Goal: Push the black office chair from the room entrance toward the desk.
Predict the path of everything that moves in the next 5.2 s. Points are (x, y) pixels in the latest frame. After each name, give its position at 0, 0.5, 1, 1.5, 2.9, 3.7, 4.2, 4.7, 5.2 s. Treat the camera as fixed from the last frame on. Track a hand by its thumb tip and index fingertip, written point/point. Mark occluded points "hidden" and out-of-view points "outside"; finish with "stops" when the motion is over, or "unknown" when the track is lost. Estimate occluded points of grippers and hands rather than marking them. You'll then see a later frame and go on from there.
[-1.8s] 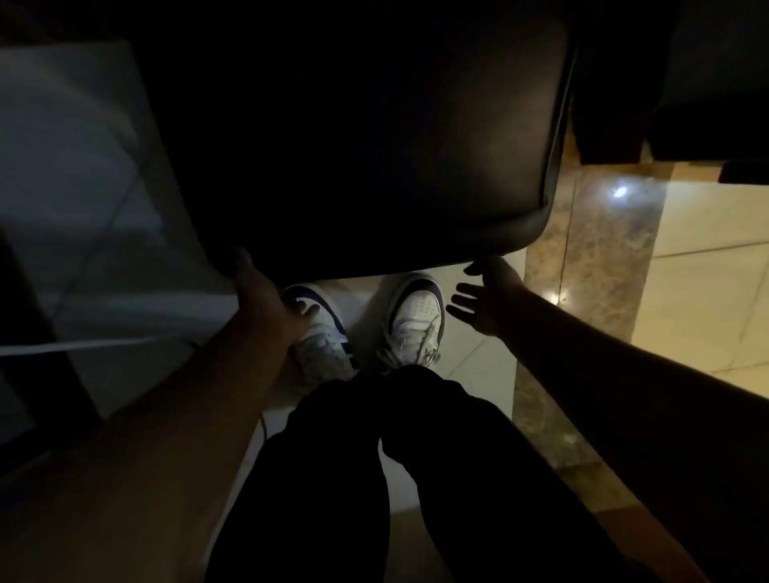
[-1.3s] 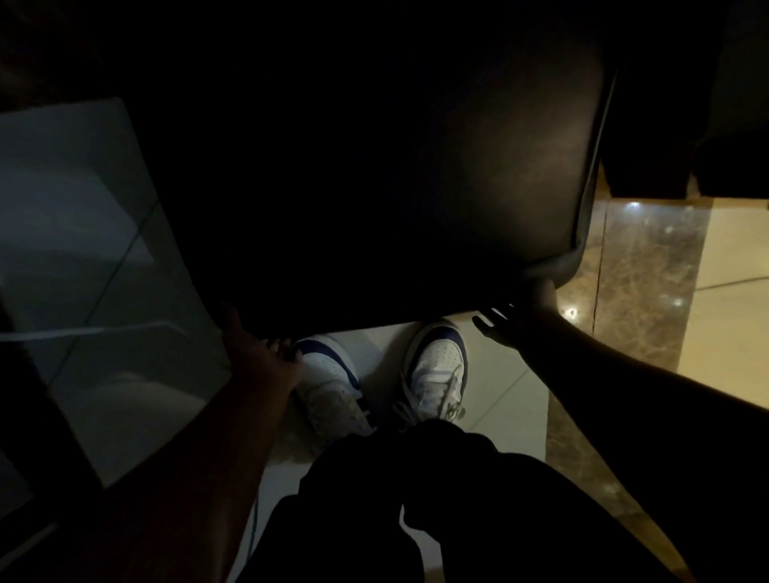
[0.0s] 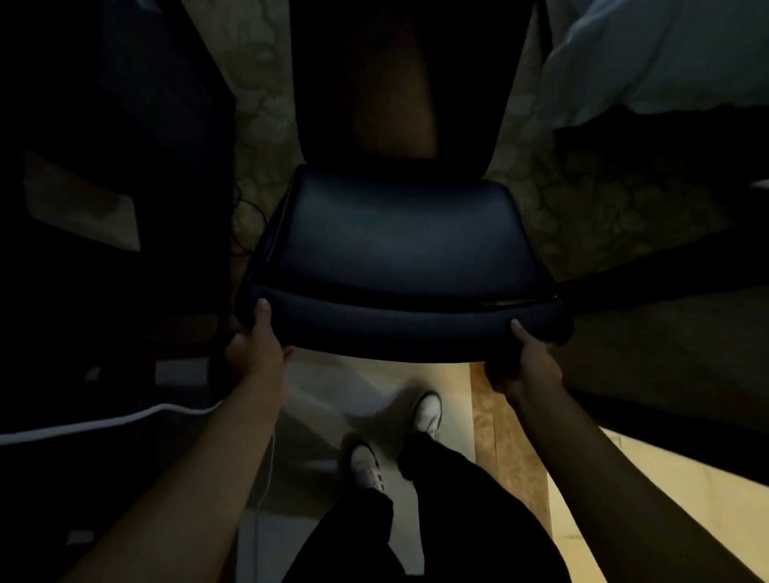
black office chair: (399, 198) outside outside outside outside outside outside outside outside
left hand: (260, 301)/(265, 321) outside/(188, 35) outside outside outside outside outside outside outside
right hand: (506, 322)/(522, 342) (584, 16)/(607, 75) outside outside outside outside outside outside outside

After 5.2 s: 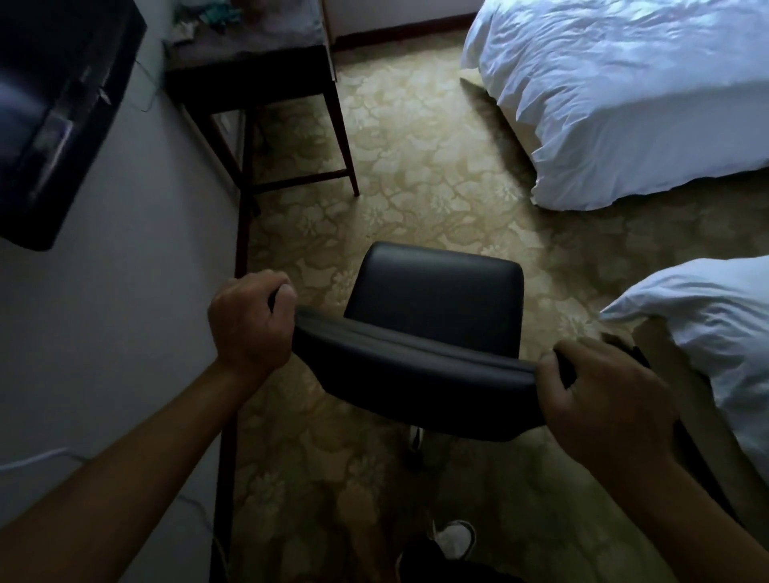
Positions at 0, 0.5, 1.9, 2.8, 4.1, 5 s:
black office chair: (429, 345) (480, 185) outside outside outside outside
left hand: (277, 283)/(286, 307) (358, 143)/(360, 165) outside outside outside outside
right hand: (549, 350)/(557, 383) (565, 152)/(576, 175) outside outside outside outside

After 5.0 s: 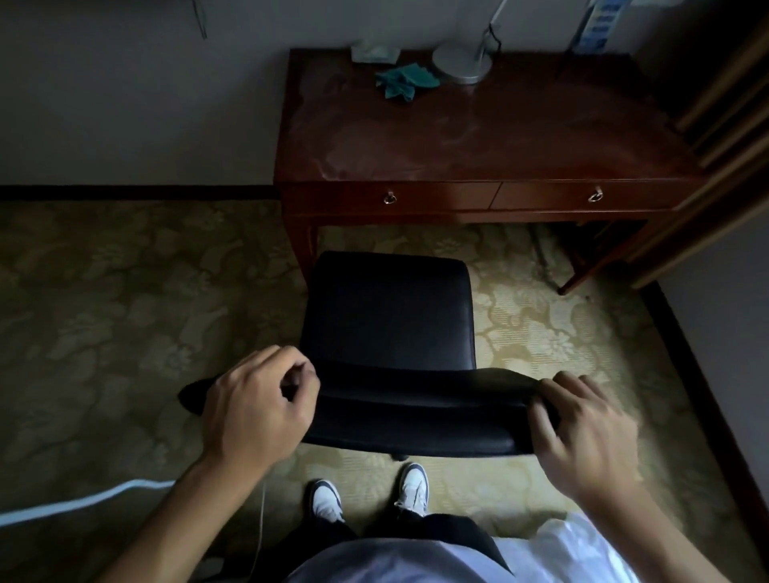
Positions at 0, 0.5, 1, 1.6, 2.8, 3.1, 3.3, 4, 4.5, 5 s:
black office chair: (390, 358) (409, 323) (428, 280) (430, 292) (470, 250) (450, 241) (433, 230) (407, 192) (402, 190) (397, 199)
left hand: (304, 366)/(306, 381) (316, 305)/(323, 317) (346, 227)/(347, 243) (354, 238)/(348, 263) (400, 193)/(394, 219) (372, 166)/(367, 192) (352, 147)/(351, 173) (333, 91)/(332, 120) (328, 83)/(324, 112) (331, 96)/(325, 119)
right hand: (538, 397)/(541, 417) (545, 325)/(551, 347) (535, 243)/(541, 265) (543, 254)/(547, 271) (574, 164)/(584, 182) (545, 149)/(553, 166) (523, 136)/(528, 156) (496, 93)/(502, 107) (485, 93)/(491, 107) (490, 97)/(490, 117)

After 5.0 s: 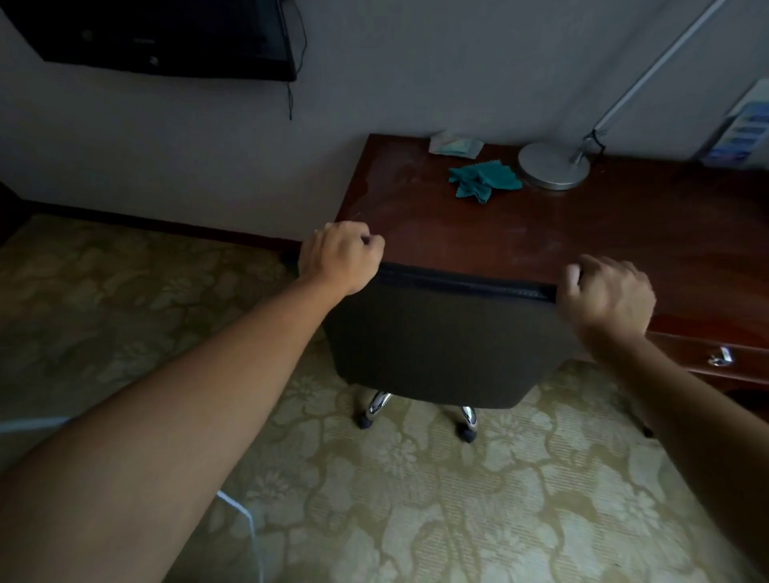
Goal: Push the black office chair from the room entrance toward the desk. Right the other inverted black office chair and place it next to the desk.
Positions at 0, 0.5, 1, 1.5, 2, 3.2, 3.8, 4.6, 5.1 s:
black office chair: (439, 343) (471, 367) (471, 367) hidden hidden hidden hidden hidden hidden
left hand: (372, 233)/(359, 258) (464, 358)/(468, 332) outside unknown
right hand: (578, 265)/(575, 284) (651, 418)/(661, 378) outside unknown

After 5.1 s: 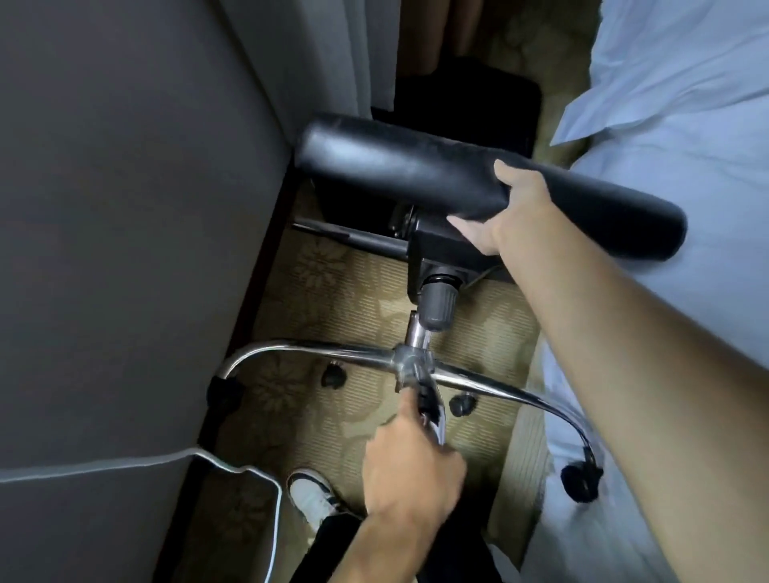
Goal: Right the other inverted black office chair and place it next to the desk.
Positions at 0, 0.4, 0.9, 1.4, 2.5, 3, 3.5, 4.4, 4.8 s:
black office chair with worn seat: (451, 228) (466, 255) (474, 416) outside (533, 522) outside outside outside outside
left hand: (442, 442)/(427, 384) (438, 479)/(425, 391) outside/(415, 530) outside outside outside outside outside outside
right hand: (486, 163)/(479, 178) (472, 194)/(479, 211) (449, 325)/(459, 339) (427, 510)/(466, 482) (452, 423)/(458, 419) (446, 550)/(451, 500) outside outside outside

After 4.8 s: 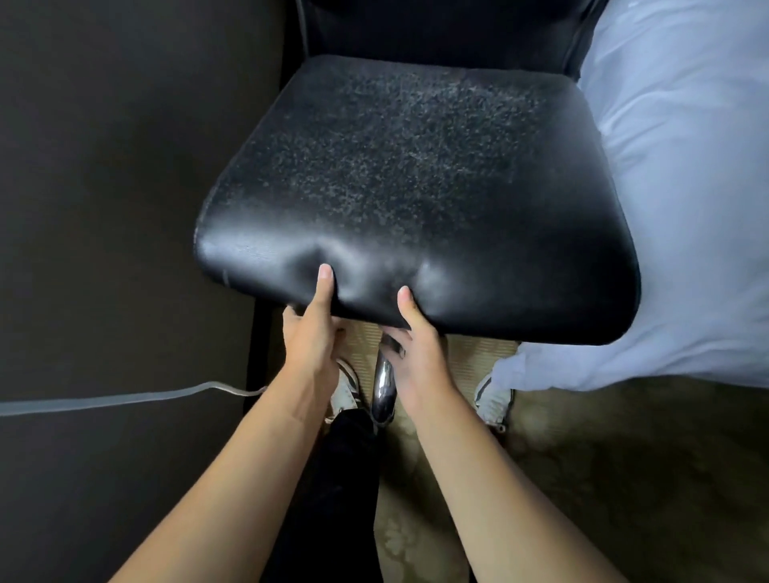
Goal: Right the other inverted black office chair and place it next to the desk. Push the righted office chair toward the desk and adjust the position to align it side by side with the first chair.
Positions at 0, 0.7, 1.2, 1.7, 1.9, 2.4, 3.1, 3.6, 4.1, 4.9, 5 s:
black office chair with worn seat: (427, 180) (452, 332) (432, 233) (432, 233) (432, 233) (511, 83) (543, 207) outside outside outside outside
left hand: (328, 266)/(315, 290) (348, 397)/(372, 383) (341, 482)/(373, 466) (309, 462)/(388, 410) unknown
right hand: (392, 288)/(395, 292) (466, 442)/(458, 444) (456, 474)/(445, 466) (548, 474)/(497, 436) unknown

